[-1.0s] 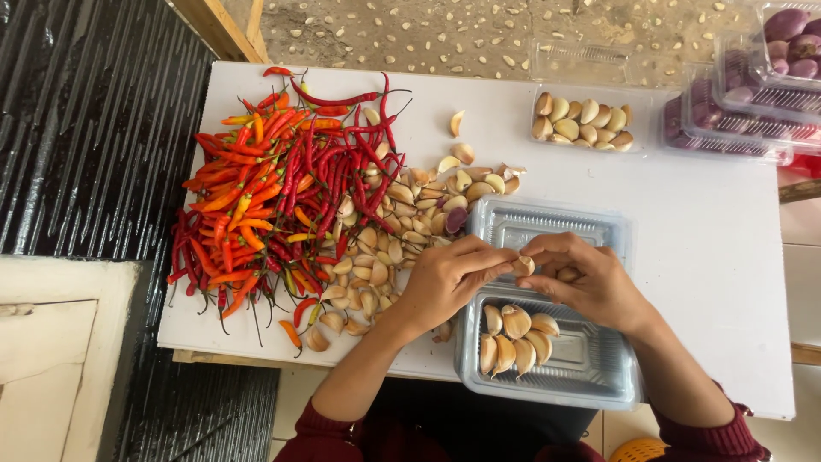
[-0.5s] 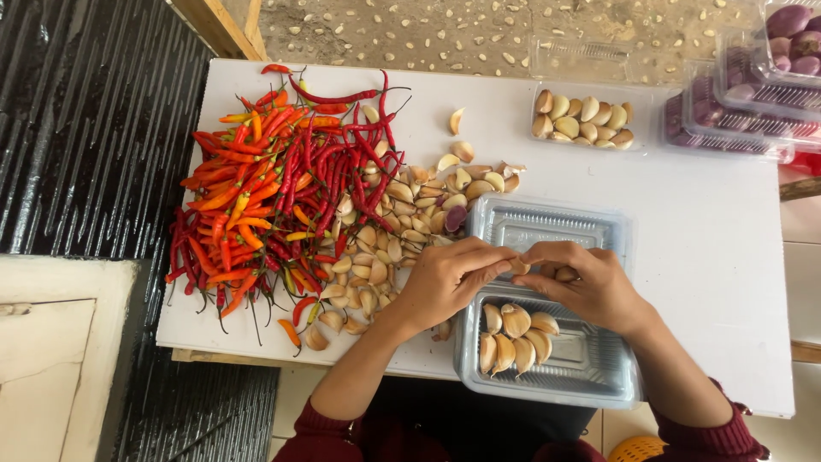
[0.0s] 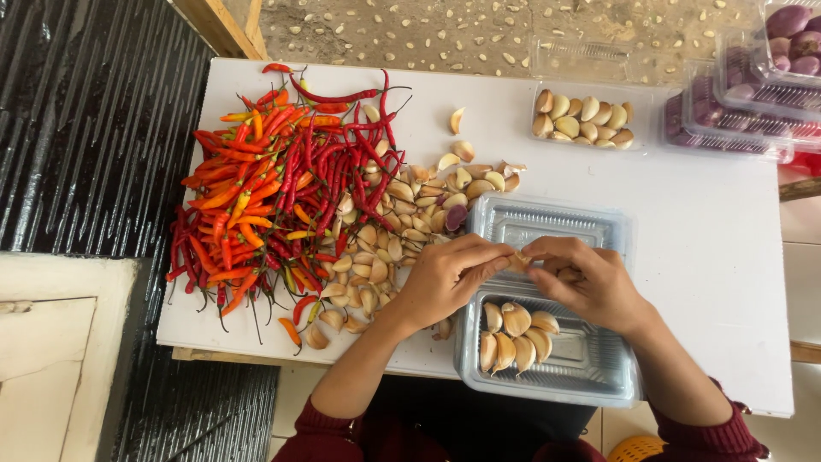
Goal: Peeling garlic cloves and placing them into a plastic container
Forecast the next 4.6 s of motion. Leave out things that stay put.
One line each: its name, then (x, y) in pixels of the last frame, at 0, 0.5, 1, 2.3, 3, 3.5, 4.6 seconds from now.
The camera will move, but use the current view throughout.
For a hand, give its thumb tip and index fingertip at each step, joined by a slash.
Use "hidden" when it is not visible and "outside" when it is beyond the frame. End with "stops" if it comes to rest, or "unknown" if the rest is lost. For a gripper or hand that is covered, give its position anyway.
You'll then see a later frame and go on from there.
pale garlic clove: (518, 261) (514, 259) (509, 258) (474, 245) (478, 239) (463, 226) (452, 220)
tan garlic clove: (568, 273) (571, 269) (564, 275) hidden hidden hidden (472, 254)
left hand: (504, 261)/(519, 248) (500, 257)/(516, 246) (496, 253)/(511, 245) (463, 238)/(481, 246) (474, 239)/(492, 242) (452, 225)/(485, 218) (432, 217)/(454, 222)
right hand: (534, 270)/(530, 251) (541, 262)/(534, 254) (533, 270)/(530, 268) (488, 275)/(487, 230) (500, 240)/(495, 230) (485, 260)/(476, 241) (486, 259)/(472, 243)

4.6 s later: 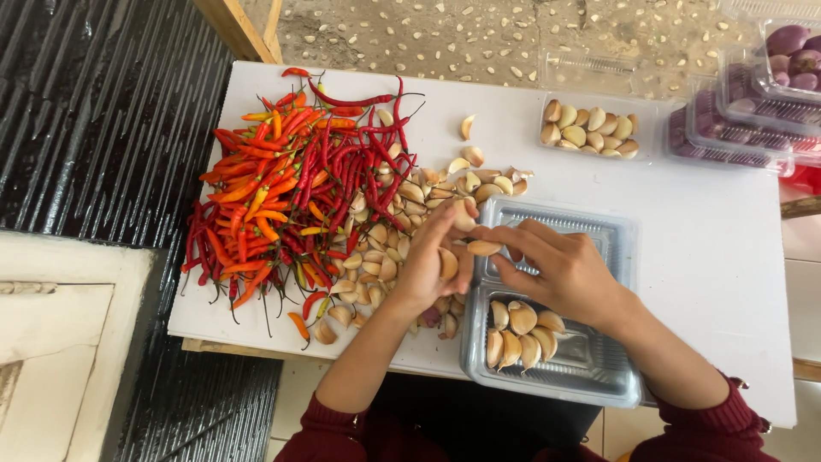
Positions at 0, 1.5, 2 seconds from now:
left hand: (444, 213)/(465, 220) (495, 239)/(510, 223) (485, 247)/(503, 229)
right hand: (497, 253)/(484, 237) (510, 239)/(501, 230) (504, 244)/(510, 232)

